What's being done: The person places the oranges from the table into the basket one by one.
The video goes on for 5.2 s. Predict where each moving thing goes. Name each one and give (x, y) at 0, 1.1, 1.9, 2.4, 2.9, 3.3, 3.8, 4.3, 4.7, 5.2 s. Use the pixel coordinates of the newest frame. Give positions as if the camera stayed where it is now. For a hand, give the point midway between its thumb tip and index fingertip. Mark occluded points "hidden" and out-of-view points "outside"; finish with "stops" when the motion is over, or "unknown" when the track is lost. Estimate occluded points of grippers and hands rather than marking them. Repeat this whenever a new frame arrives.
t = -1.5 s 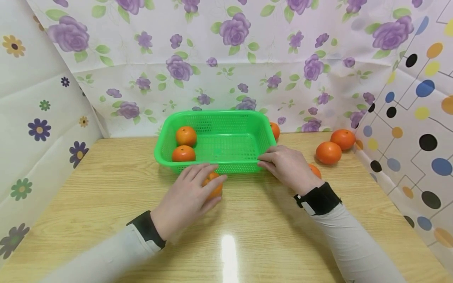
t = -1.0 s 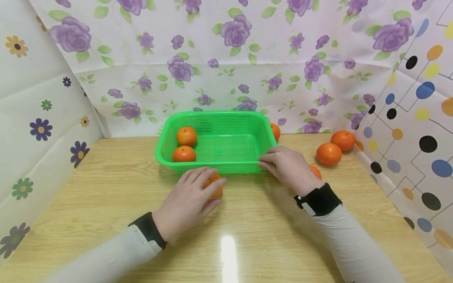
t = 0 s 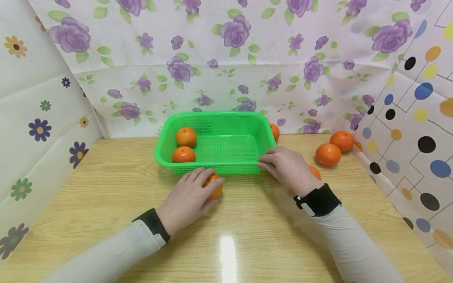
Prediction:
light orange fruit: (212, 186) (212, 186) (216, 190) (217, 191) (212, 172) (209, 157) (206, 147) (205, 143) (205, 143) (209, 144)
left hand: (219, 190) (217, 190) (220, 195) (221, 196) (216, 177) (213, 163) (211, 151) (210, 145) (211, 144) (214, 145)

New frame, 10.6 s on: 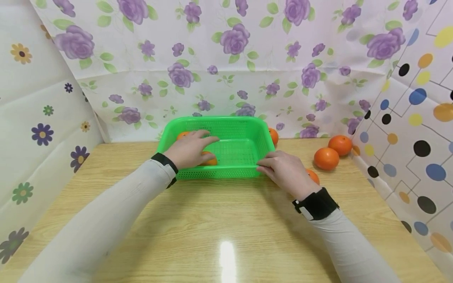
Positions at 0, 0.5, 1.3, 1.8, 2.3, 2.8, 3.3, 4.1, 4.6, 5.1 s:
left hand: (215, 149) (210, 147) (203, 160) (193, 164) (186, 166) (186, 166) (188, 169) stops

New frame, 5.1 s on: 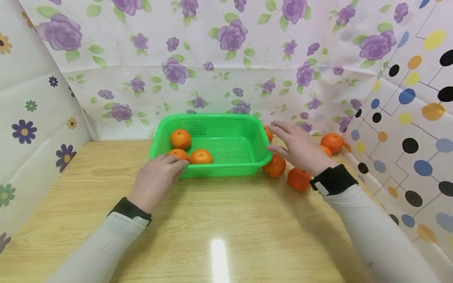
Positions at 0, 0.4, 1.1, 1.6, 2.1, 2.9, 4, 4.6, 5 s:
deep orange fruit: (266, 134) (266, 134) (266, 134) (266, 134) (266, 134) (266, 132) (266, 131) (272, 133) (278, 129)
right hand: (265, 137) (273, 129) (271, 127) (268, 130) (264, 131) (257, 131) (261, 137) (266, 134) (272, 129)

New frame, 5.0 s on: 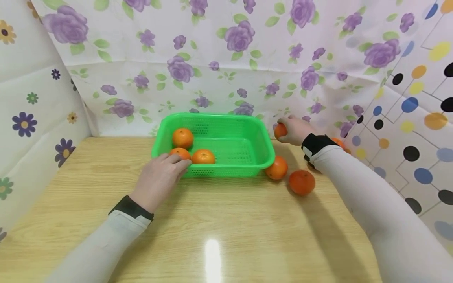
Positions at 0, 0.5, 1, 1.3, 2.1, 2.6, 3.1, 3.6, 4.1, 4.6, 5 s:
deep orange fruit: (282, 131) (289, 130) (289, 132) (286, 134) (272, 138) (255, 140) (235, 138) (224, 135) (216, 135) (211, 135) (208, 135)
right hand: (275, 131) (281, 130) (281, 132) (279, 134) (264, 139) (248, 139) (228, 138) (217, 135) (210, 134) (205, 134) (202, 133)

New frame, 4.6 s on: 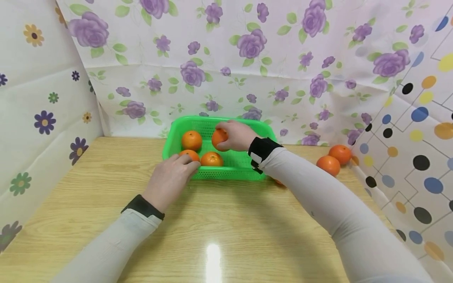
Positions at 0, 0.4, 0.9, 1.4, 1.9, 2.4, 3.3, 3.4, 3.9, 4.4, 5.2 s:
deep orange fruit: (221, 138) (218, 138) (214, 140) (214, 142) (213, 144) (211, 147) stops
right hand: (215, 137) (212, 136) (208, 139) (207, 140) (205, 141) (205, 143) (212, 138) (214, 137) (227, 133) (242, 138) (276, 150)

